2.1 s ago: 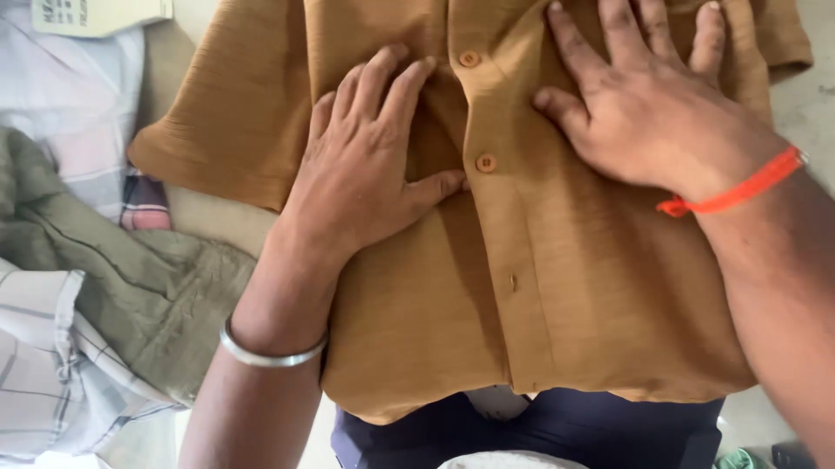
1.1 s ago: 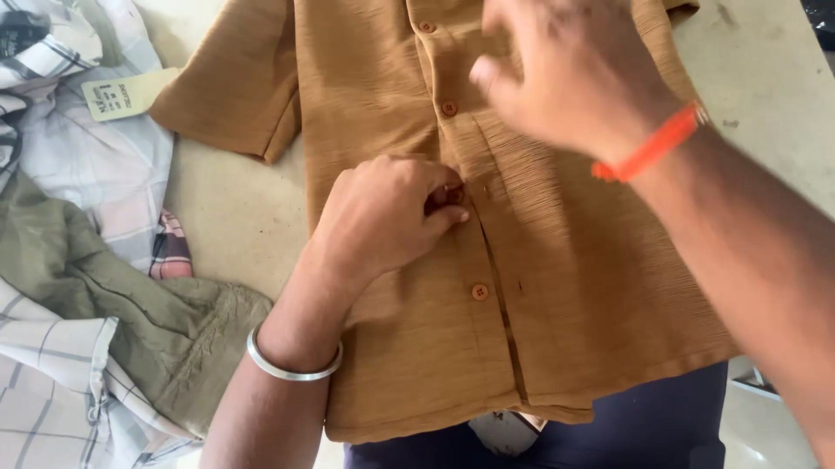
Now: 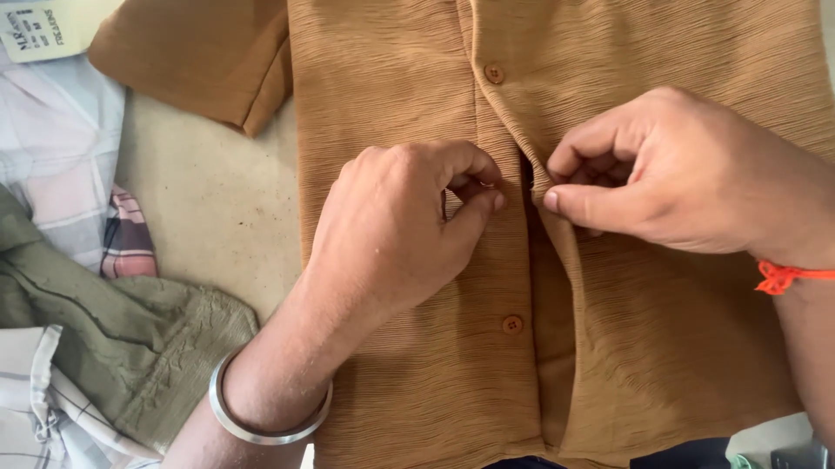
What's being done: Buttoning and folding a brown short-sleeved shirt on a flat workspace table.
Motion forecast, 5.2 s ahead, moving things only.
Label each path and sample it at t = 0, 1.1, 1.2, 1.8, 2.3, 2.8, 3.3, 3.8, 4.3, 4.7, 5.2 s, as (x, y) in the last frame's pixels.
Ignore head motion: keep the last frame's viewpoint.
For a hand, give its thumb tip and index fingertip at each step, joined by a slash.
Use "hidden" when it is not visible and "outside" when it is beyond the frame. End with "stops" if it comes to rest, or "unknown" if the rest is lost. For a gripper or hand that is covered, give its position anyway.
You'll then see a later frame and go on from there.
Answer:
brown short-sleeved shirt: (515, 141) (525, 125) (527, 123) (518, 127) (513, 120) (512, 123) (509, 123) (514, 120) (519, 114) (516, 126) (515, 117)
left hand: (489, 192)/(484, 186) (502, 183)/(513, 179) (505, 184)/(517, 181) (500, 178)/(509, 177) (498, 174)/(509, 183) (515, 155)/(515, 176) (506, 178)/(505, 164) (506, 176)/(490, 134) (509, 189)/(538, 140) (509, 183)/(535, 160) (515, 175)/(505, 160)
right hand: (541, 203)/(549, 190) (567, 185)/(556, 168) (566, 192)/(553, 176) (547, 199)/(545, 176) (515, 206)/(516, 191) (535, 210)/(541, 204) (569, 183)/(558, 187) (544, 187)/(548, 154) (546, 174)/(552, 159) (551, 169)/(556, 158) (551, 174)/(533, 165)

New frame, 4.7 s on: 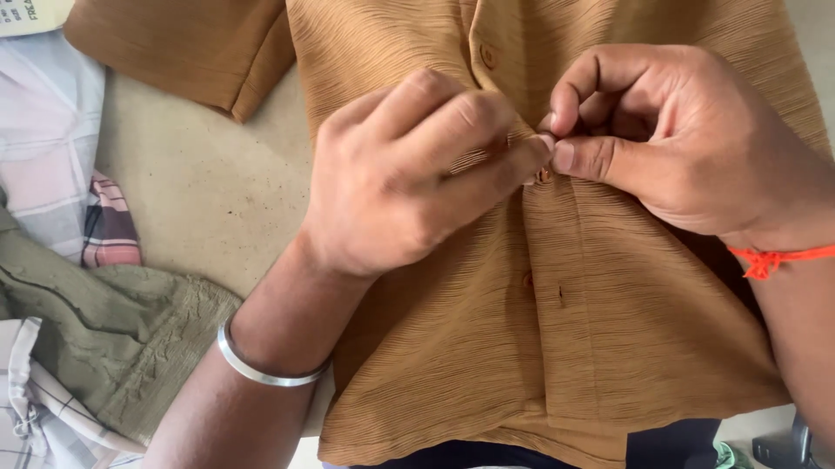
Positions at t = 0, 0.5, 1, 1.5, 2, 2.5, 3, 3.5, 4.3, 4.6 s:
left hand: (513, 170)/(540, 146) (519, 161)/(510, 146) (530, 172)/(517, 133) (520, 182)/(519, 142) (523, 175)/(524, 151) (533, 191)/(523, 168) (531, 176)/(530, 166) (529, 172)/(524, 189) (526, 157)/(523, 174) (520, 158)/(520, 161)
right hand: (554, 157)/(558, 146) (553, 163)/(534, 154) (528, 178)/(551, 155) (548, 174)/(553, 138) (574, 168)/(571, 139) (574, 175)/(571, 167) (581, 164)/(571, 154) (569, 159)/(557, 147) (576, 151)/(561, 143) (562, 156)/(550, 144)

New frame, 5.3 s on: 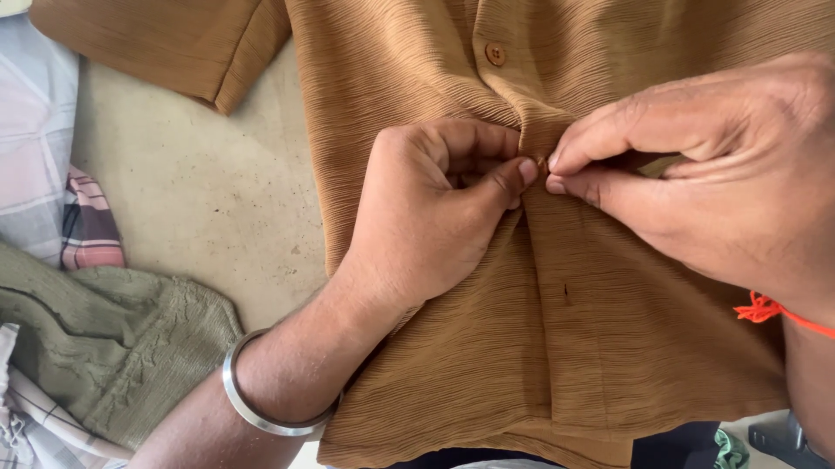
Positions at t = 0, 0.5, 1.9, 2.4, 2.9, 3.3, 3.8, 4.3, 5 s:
left hand: (530, 164)/(528, 156) (533, 163)/(536, 159) (519, 174)/(519, 164) (512, 174)/(474, 139) (515, 172)/(472, 147) (508, 176)/(472, 155) (522, 176)/(497, 145) (539, 199)/(564, 171) (527, 171)/(543, 150)
right hand: (560, 165)/(557, 159) (560, 154)/(567, 123) (552, 162)/(556, 140) (558, 165)/(552, 145) (548, 188)/(551, 147) (552, 191)/(548, 144) (561, 175)/(548, 151) (559, 175)/(545, 159) (551, 190)/(538, 165)

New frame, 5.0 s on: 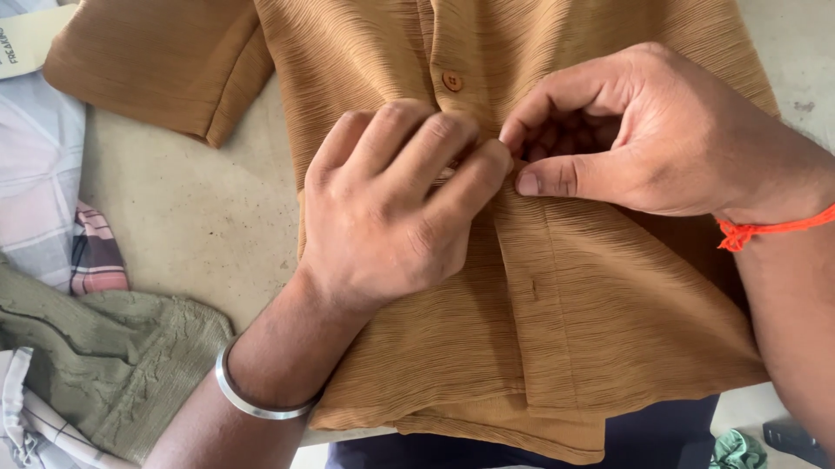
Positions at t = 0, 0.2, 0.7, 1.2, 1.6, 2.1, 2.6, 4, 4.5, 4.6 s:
brown short-sleeved shirt: (483, 115) (482, 115) (480, 117) (496, 77) (515, 124) (514, 126) (492, 116) (500, 120) (494, 123) (492, 125)
left hand: (488, 168)/(500, 147) (467, 169)/(482, 159) (456, 215)/(406, 150) (378, 277)/(360, 81) (487, 404)/(505, 283) (496, 229)/(537, 206) (485, 189)/(490, 178) (484, 168)/(489, 142) (478, 195)/(478, 185) (478, 193)/(475, 189)
right hand: (519, 187)/(507, 163) (516, 178)/(506, 157) (553, 78)/outside unknown

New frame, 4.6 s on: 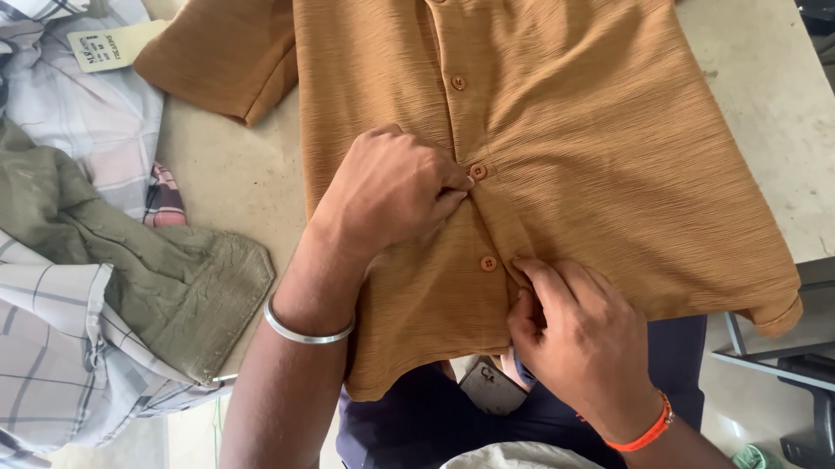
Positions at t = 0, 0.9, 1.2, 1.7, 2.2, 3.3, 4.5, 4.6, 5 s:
brown short-sleeved shirt: (472, 128) (472, 126) (488, 132) (518, 160) (517, 145) (513, 139) (505, 179) (501, 179) (487, 177)
left hand: (461, 187)/(460, 186) (470, 373)/(479, 289) (470, 337)/(487, 291) (525, 393)/(533, 339) (526, 368)/(526, 339) (516, 333)/(514, 294) (518, 344)/(507, 323) (515, 339)/(504, 328) (493, 345)/(490, 334)
right hand: (523, 294)/(521, 264) (522, 329)/(542, 302) (532, 333)/(546, 306) (596, 379)/(595, 356) (566, 372)/(565, 349) (532, 332)/(543, 282) (546, 344)/(550, 328) (541, 345)/(546, 329) (537, 343)/(537, 331)

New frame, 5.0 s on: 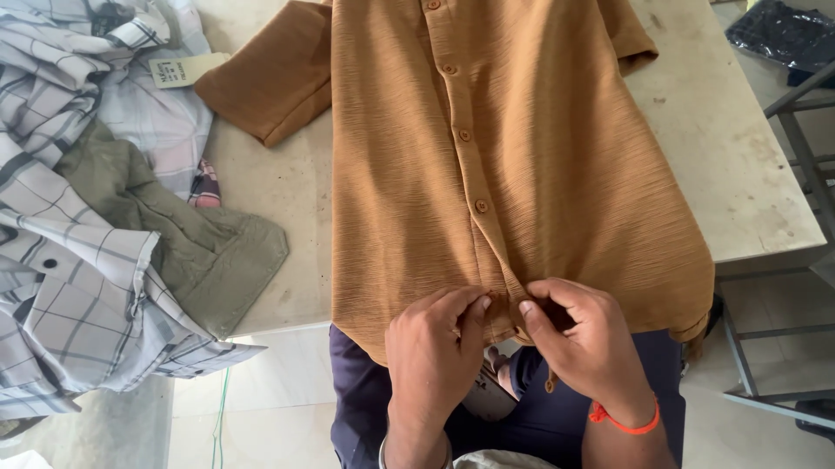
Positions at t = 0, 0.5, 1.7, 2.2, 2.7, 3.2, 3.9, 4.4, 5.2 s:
brown short-sleeved shirt: (483, 159) (478, 162) (468, 172) (469, 172) (473, 173) (472, 175) (471, 173) (465, 170) (472, 176)
left hand: (485, 298)/(482, 292) (483, 296)/(475, 298) (483, 299)/(475, 306) (479, 298)/(475, 308) (486, 303)/(480, 305) (486, 303)/(479, 305) (488, 300)/(482, 303) (481, 301)/(484, 301) (479, 312)/(478, 312)
right hand: (525, 305)/(526, 297) (527, 309)/(529, 302) (512, 324)/(506, 306) (504, 323)/(493, 299) (497, 324)/(516, 284) (511, 310)/(513, 299) (508, 311)/(510, 297) (499, 317)/(502, 299) (500, 317)/(503, 290)

